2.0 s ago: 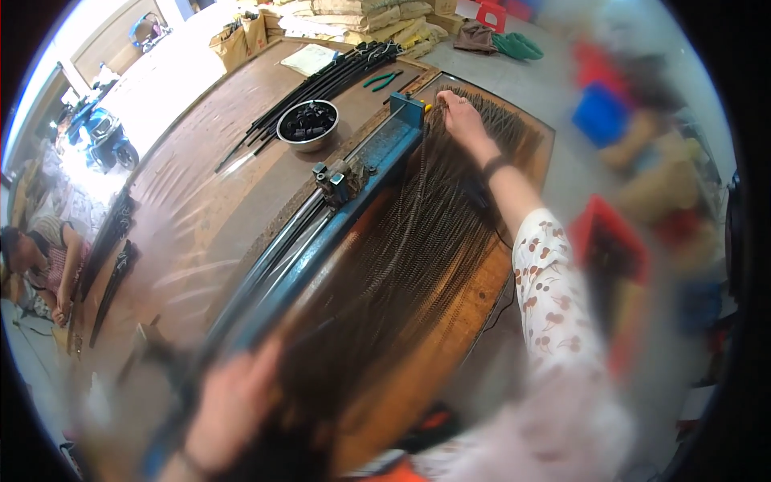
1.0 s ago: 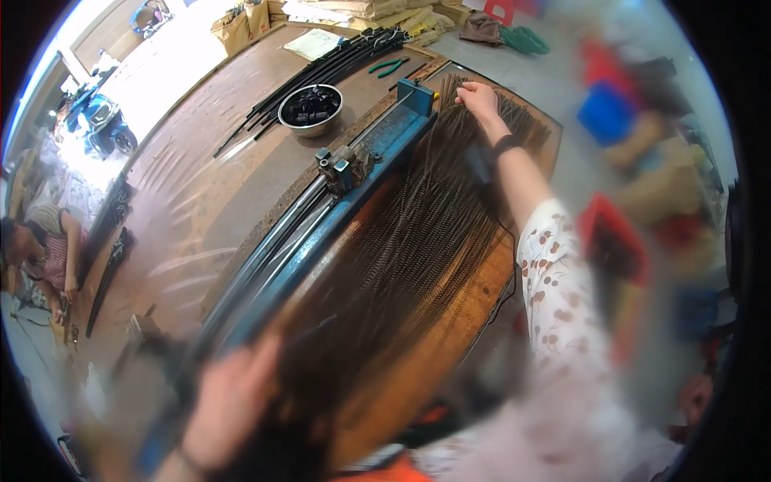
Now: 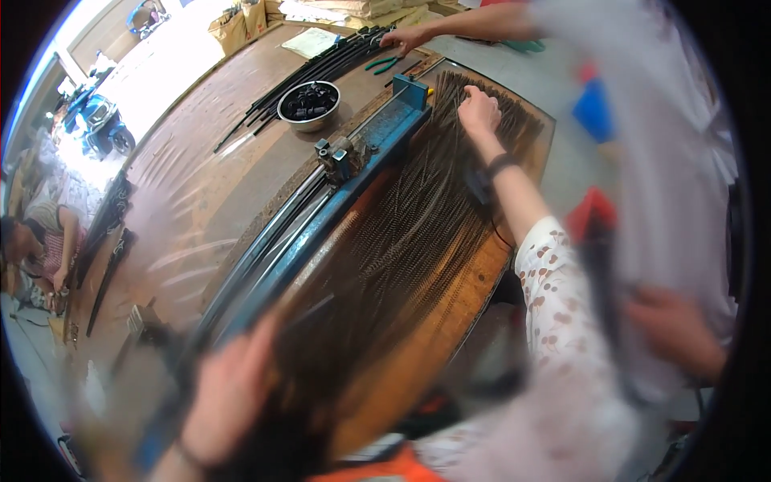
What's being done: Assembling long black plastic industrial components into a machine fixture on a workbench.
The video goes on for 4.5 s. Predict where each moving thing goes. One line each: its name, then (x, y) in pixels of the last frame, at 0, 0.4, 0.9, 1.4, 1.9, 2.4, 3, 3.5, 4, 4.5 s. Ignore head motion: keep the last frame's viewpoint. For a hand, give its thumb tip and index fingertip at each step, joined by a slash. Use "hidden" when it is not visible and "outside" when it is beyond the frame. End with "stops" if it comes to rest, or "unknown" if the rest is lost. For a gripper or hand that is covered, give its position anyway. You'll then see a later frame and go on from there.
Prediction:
black umbrella shaft: (229, 374) (183, 374) (168, 427) (174, 445) (109, 471) (135, 480) (141, 422) (150, 424) (152, 419) (156, 414)
long coil spring: (424, 214) (343, 226) (329, 264) (299, 289) (159, 166) (161, 331) hidden hidden hidden hidden
left hand: (259, 366)/(270, 323) (199, 363)/(208, 339) (182, 421)/(183, 399) (189, 446)/(186, 421) (104, 457)/(93, 447) (134, 466)/(124, 458) (171, 377)/(167, 373) (179, 367)/(177, 370) stops
right hand: (459, 96)/(464, 87) (334, 248)/(332, 237) (269, 341)/(266, 333) (243, 392)/(217, 387) (169, 352)/(165, 346) (166, 371)/(168, 364) (305, 194)/(303, 192) (310, 184)/(308, 180) (285, 286)/(261, 282) (265, 354)/(253, 346)

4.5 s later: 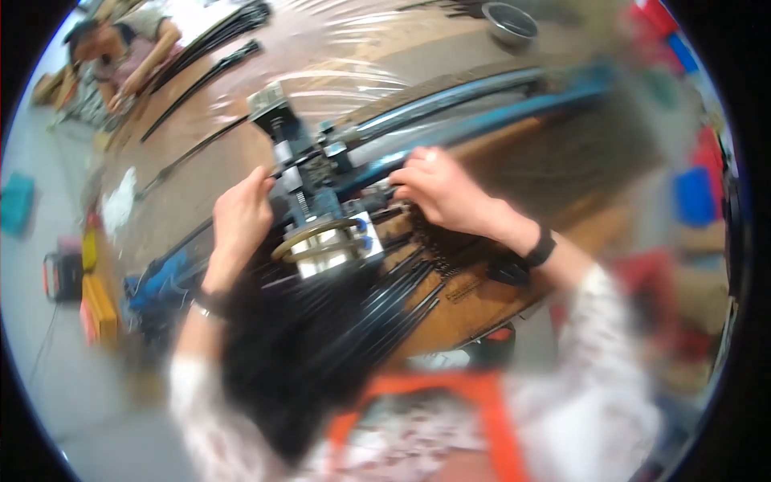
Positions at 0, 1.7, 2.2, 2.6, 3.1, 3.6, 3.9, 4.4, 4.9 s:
black umbrella shaft: (211, 223) (204, 163) stops
black umbrella shaft: hidden hidden (266, 351) (291, 301) (338, 198) (380, 154) (347, 170) (274, 201) (113, 257)
long coil spring: hidden hidden hidden hidden (538, 159) (554, 123) (542, 144) (504, 151) (311, 5)
left hand: (269, 181)/(264, 182) (296, 301)/(306, 275) (294, 332)/(307, 307) (301, 295)/(309, 284) (344, 192)/(374, 167) (381, 153)/(408, 133) (352, 172)/(381, 147) (290, 196)/(313, 166) (130, 229)/(122, 202)
right hand: (405, 196)/(399, 182) (379, 341)/(371, 331) (380, 295)/(365, 283) (389, 278)/(373, 253) (474, 167)/(476, 124) (489, 158)/(495, 107) (476, 167)/(476, 151) (419, 187)/(418, 133) (350, 139)/(343, 141)

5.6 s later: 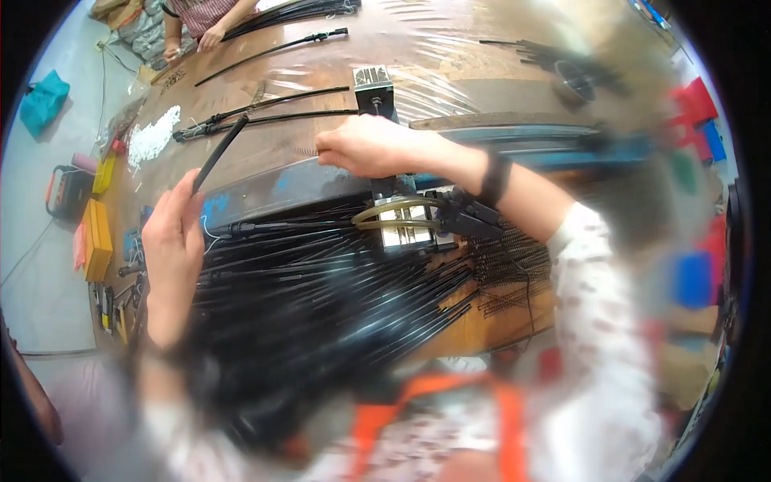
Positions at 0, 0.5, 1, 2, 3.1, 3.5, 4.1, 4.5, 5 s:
black umbrella shaft: (175, 211) (248, 171) (242, 178) (271, 179) (262, 101) stops
black umbrella shaft: hidden hidden hidden hidden hidden (340, 339) (373, 259) (408, 170) (365, 162)
left hand: (196, 197)/(195, 170) (347, 157)/(349, 147) (361, 150)/(349, 152) (355, 153)/(346, 155) (403, 309)/(395, 303) (413, 310)/(408, 303) (439, 290)/(442, 281) (418, 193)/(470, 163) (372, 177)/(430, 149)
right hand: (334, 156)/(334, 149) (561, 132)/(558, 128) (554, 130)/(553, 125) (473, 210)/(468, 193) (482, 296)/(476, 287) (470, 275)/(459, 263) (485, 267)/(476, 241) (526, 205)/(547, 157) (509, 197)/(522, 161)

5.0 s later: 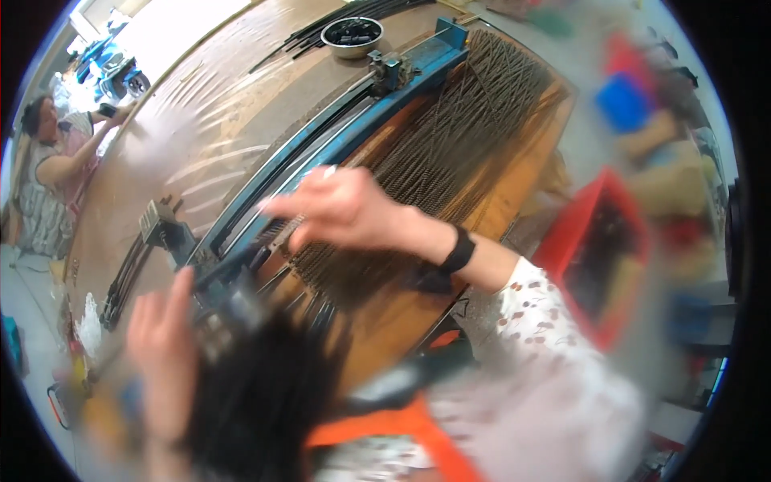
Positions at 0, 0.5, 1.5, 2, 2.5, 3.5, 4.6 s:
black umbrella shaft: (157, 319) (169, 339) (141, 379) (165, 307) (171, 312) (164, 323) hidden
long coil spring: (349, 187) (293, 218) (126, 277) hidden hidden hidden hidden
black machine control lever: (245, 281) (245, 281) (245, 281) (245, 281) (246, 274) (249, 262) hidden
left hand: (175, 318)/(189, 271) (164, 349)/(166, 316) (126, 385)/(112, 371) (179, 289)/(179, 281) (190, 277)/(184, 282) (182, 277)/(182, 282) (304, 323)/(294, 317)
right hand: (289, 242)/(263, 211) (248, 268)/(222, 245) (177, 285)/(181, 274) (348, 102)/(346, 101) (348, 104)/(346, 101) (282, 250)/(272, 239) (326, 268)/(327, 263)

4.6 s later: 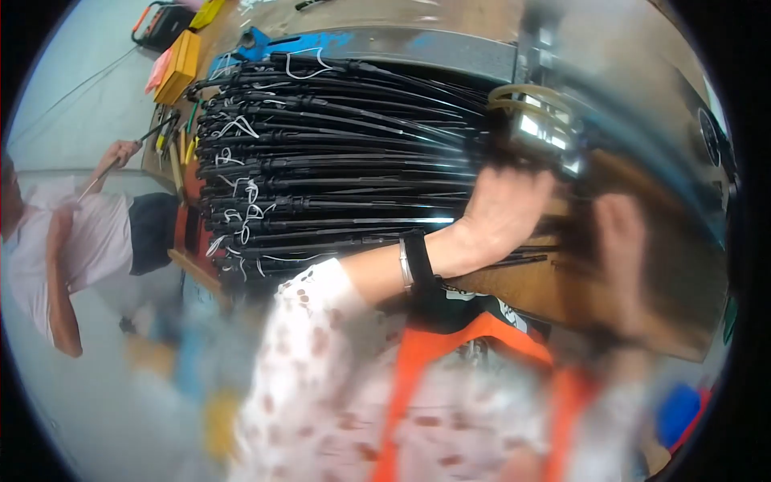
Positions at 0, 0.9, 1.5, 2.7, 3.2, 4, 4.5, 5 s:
black umbrella shaft: (385, 129) (587, 90) (563, 46) (258, 9) (269, 28) (366, 17) (389, 18) (414, 25)
long coil spring: hidden (665, 224) (682, 224) outside (581, 59) hidden hidden hidden
left hand: (529, 203)/(532, 191) (583, 122)/(626, 128) (578, 72)/(606, 75) outside (318, 15)/outside (513, 52)/(502, 46) (497, 48)/(489, 45) (484, 40)/(481, 39)
right hand: (597, 208)/(598, 206) (650, 207)/(676, 191) (656, 197)/(674, 176) (523, 27)/(520, 24) (620, 89)/(621, 87) (686, 166)/(688, 164) (635, 178)/(640, 162) (596, 159)/(598, 143)

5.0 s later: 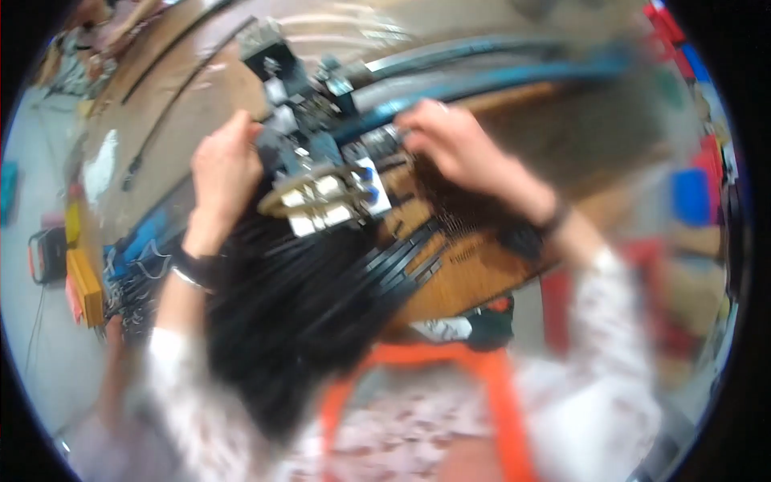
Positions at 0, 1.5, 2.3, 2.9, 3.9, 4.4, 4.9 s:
black umbrella shaft: (193, 178) hidden (173, 158) stops
black umbrella shaft: hidden hidden (317, 175) (400, 95) (271, 118) (91, 216) (94, 280)
long coil spring: hidden hidden (541, 156) (589, 114) (526, 125) outside (163, 72)
left hand: (252, 131)/(248, 134) (398, 251)/(395, 240) (352, 177)/(391, 144) (423, 94)/(444, 80) (289, 118)/(324, 82) (103, 194)/(93, 174) (108, 249)/(99, 236)
right hand: (413, 145)/(404, 129) (439, 211)/(432, 199) (501, 159)/(514, 117) (556, 104)/(564, 79) (449, 111)/(463, 60) (299, 94)/(293, 85) (269, 114)/(269, 111)

